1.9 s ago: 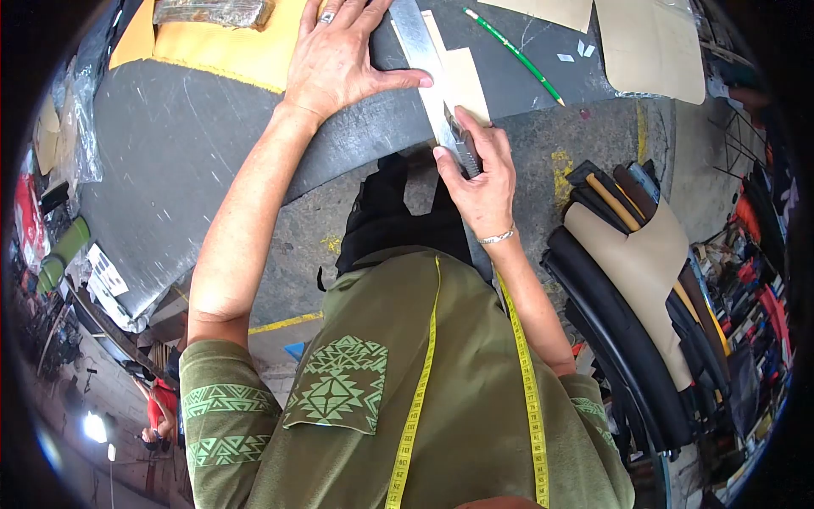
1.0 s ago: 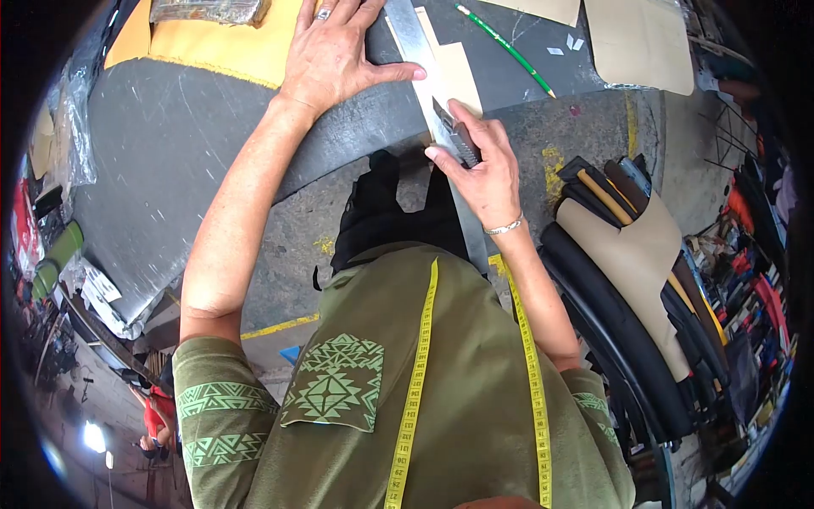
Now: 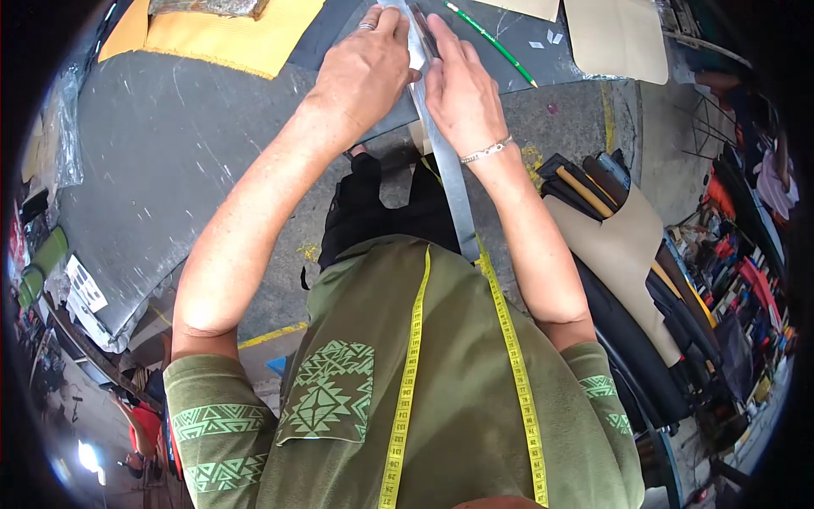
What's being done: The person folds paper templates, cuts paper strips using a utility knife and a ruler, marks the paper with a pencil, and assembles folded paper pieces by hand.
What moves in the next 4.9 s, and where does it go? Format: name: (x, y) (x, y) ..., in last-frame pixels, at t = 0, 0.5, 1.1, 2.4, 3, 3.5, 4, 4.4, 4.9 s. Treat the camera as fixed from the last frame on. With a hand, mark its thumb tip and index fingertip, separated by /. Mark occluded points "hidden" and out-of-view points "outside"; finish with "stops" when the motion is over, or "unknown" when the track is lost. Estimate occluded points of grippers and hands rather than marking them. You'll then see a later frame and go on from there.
long steel ruler: (421, 87) (417, 94) (428, 98) (430, 105) (433, 106) (472, 82) (558, 79) (440, 63) (433, 70)
gray utility knife: (427, 38) (422, 40) (435, 74) (490, 65) (462, 125) (511, 138) (577, 160) (485, 148) (498, 84)
notched beige paper template: (420, 127) (420, 127) (420, 127) (420, 127) (420, 127) (447, 120) (433, 70) (440, 50) (443, 72)
left hand: (410, 67)/(404, 27) (391, 65)/(397, 28) (408, 75)/(391, 42) (414, 76)/(398, 31) (413, 185)/(409, 160) (437, 158)/(427, 129) (386, 31)/(395, 4) outside (406, 29)/outside
right hand: (436, 64)/(436, 20) (430, 67)/(438, 17) (445, 107)/(448, 61) (474, 77)/(491, 57) (447, 133)/(466, 138) (488, 141)/(498, 139) (549, 152)/(548, 153) (465, 149)/(476, 147) (477, 99)/(487, 100)

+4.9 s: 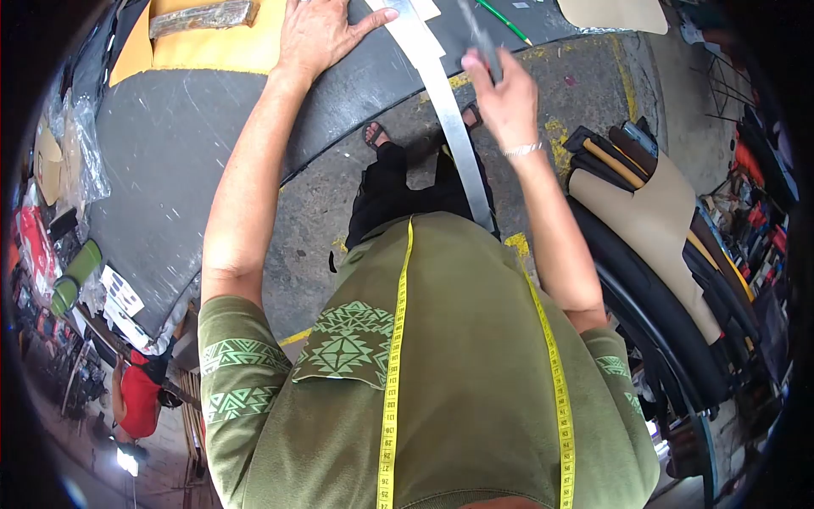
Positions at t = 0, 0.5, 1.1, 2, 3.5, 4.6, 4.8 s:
gray utility knife: (483, 45) hidden hidden hidden (464, 95) (461, 72) (461, 71)
right hand: (464, 60)/(477, 62) (444, 2)/outside (441, 6)/(451, 3) (442, 1)/outside (454, 99)/(467, 98) (449, 84)/(451, 82) (450, 82)/(452, 80)

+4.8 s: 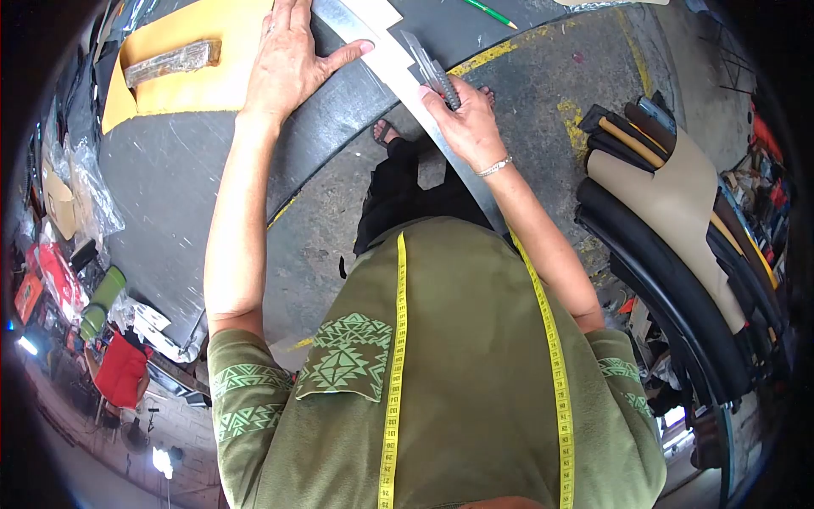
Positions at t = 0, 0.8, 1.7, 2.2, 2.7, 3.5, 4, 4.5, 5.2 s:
long steel ruler: (387, 61) (385, 60) (385, 60) (384, 57) (386, 57) (390, 57) (381, 52) (453, 9) (424, 30)
gray utility knife: (436, 76) (436, 77) (435, 77) (417, 90) (405, 78) (425, 102) (458, 144) (515, 149) (500, 145)
notched beige paper template: (380, 15) (380, 15) (380, 15) (380, 15) (380, 15) (380, 15) (380, 15) (371, 13) (350, 69)
right hand: (425, 91)/(429, 87) (424, 94)/(428, 87) (422, 94)/(428, 86) (425, 105)/(421, 57) (420, 99)/(401, 51) (438, 128)/(426, 81) (453, 170)/(476, 137) (497, 170)/(512, 145) (486, 164)/(504, 136)

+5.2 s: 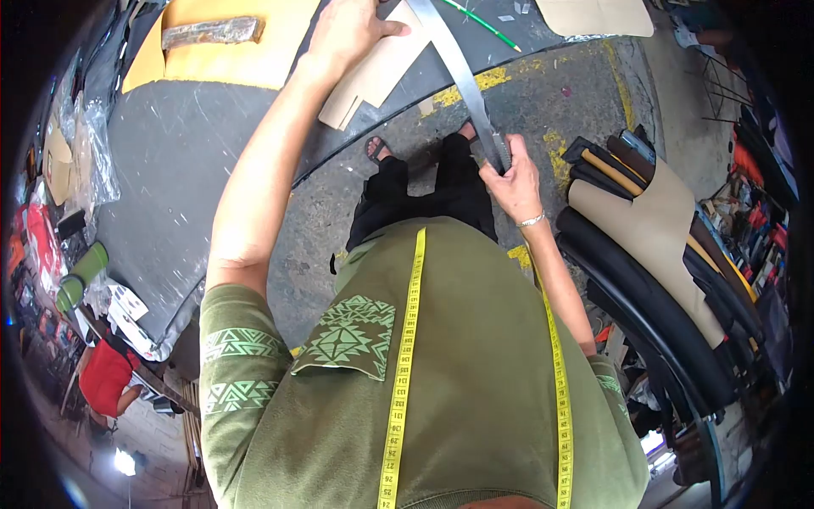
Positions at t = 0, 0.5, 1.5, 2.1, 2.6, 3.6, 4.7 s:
long steel ruler: (445, 45) (427, 54) stops
gray utility knife: (499, 148) (464, 95) (386, 73) (388, 73) (391, 113) (386, 109) (393, 113)
notched beige paper template: (380, 66) (367, 72) (337, 106) (335, 107) (347, 98) hidden (322, 131)
left hand: (401, 24)/outside (339, 111)/(347, 95) (323, 112)/(344, 90) (332, 121)/(350, 91) (332, 114)/(348, 90) unknown
right hand: (486, 163)/(502, 141) (451, 112)/(468, 87) (379, 100)/(377, 42) (378, 97)/(379, 43) (393, 128)/(398, 113) (389, 127)/(397, 115) (397, 132)/(404, 119)

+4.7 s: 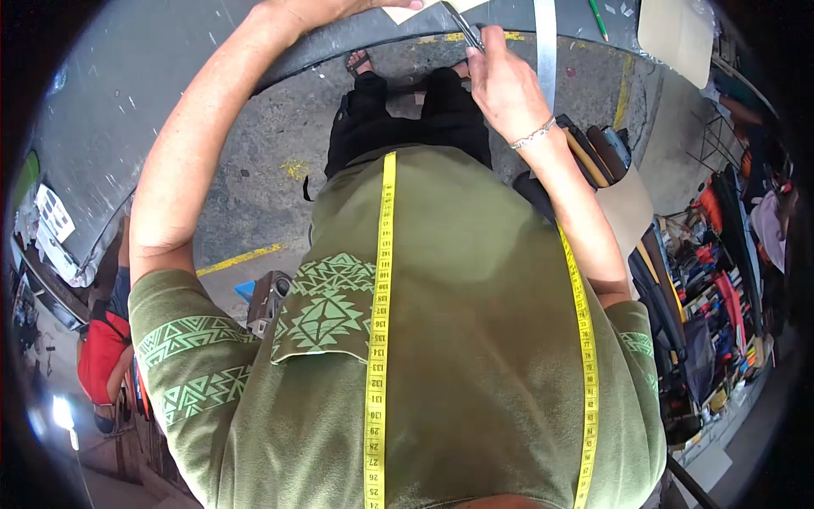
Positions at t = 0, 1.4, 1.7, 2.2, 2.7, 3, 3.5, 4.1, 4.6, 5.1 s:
long steel ruler: (544, 10) (544, 10) outside outside hidden hidden hidden hidden hidden hidden
gray utility knife: (466, 29) (464, 42) (539, 107) (580, 72) (666, 15) (672, 24) stops
notched beige paper template: (410, 9) outside outside outside outside outside outside hidden hidden hidden
left hand: (417, 8)/outside (411, 29)/(398, 1) outside (469, 8)/outside outside outside unknown
right hand: (473, 51)/(486, 42) (461, 74)/(476, 55) (516, 121)/(547, 114) (581, 89)/(598, 94) (676, 29)/(687, 27) unknown

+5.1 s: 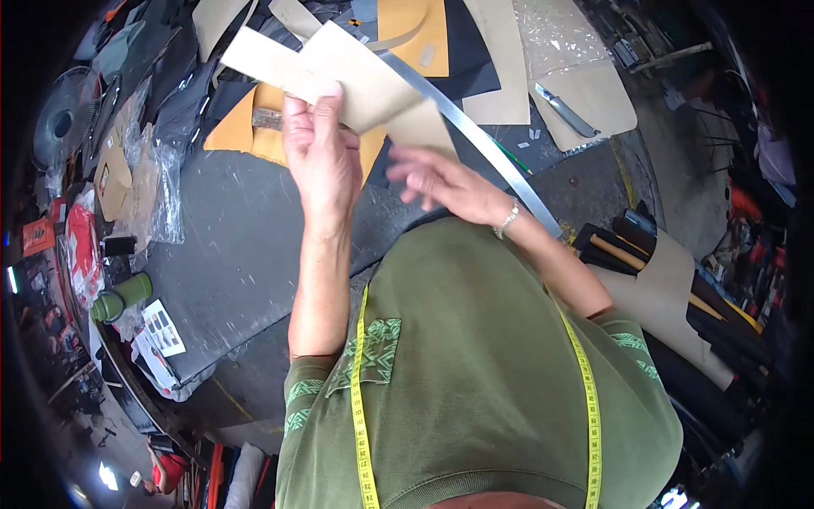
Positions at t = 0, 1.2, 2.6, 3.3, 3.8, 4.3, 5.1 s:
notched beige paper template: (362, 87) (433, 165) (431, 181) (428, 183) (430, 188) (429, 192) (428, 197)
left hand: (332, 89)/(328, 72) (422, 141)/(413, 128) (426, 144)/(413, 132) (437, 163)/(416, 132) (441, 173)/(421, 136) unknown
right hand: (417, 168)/(402, 155) (449, 142)/(450, 121) (429, 159)/(428, 144) (466, 128)/(445, 148) (462, 150)/(446, 166) (460, 162)/(444, 179) (458, 168)/(438, 183)

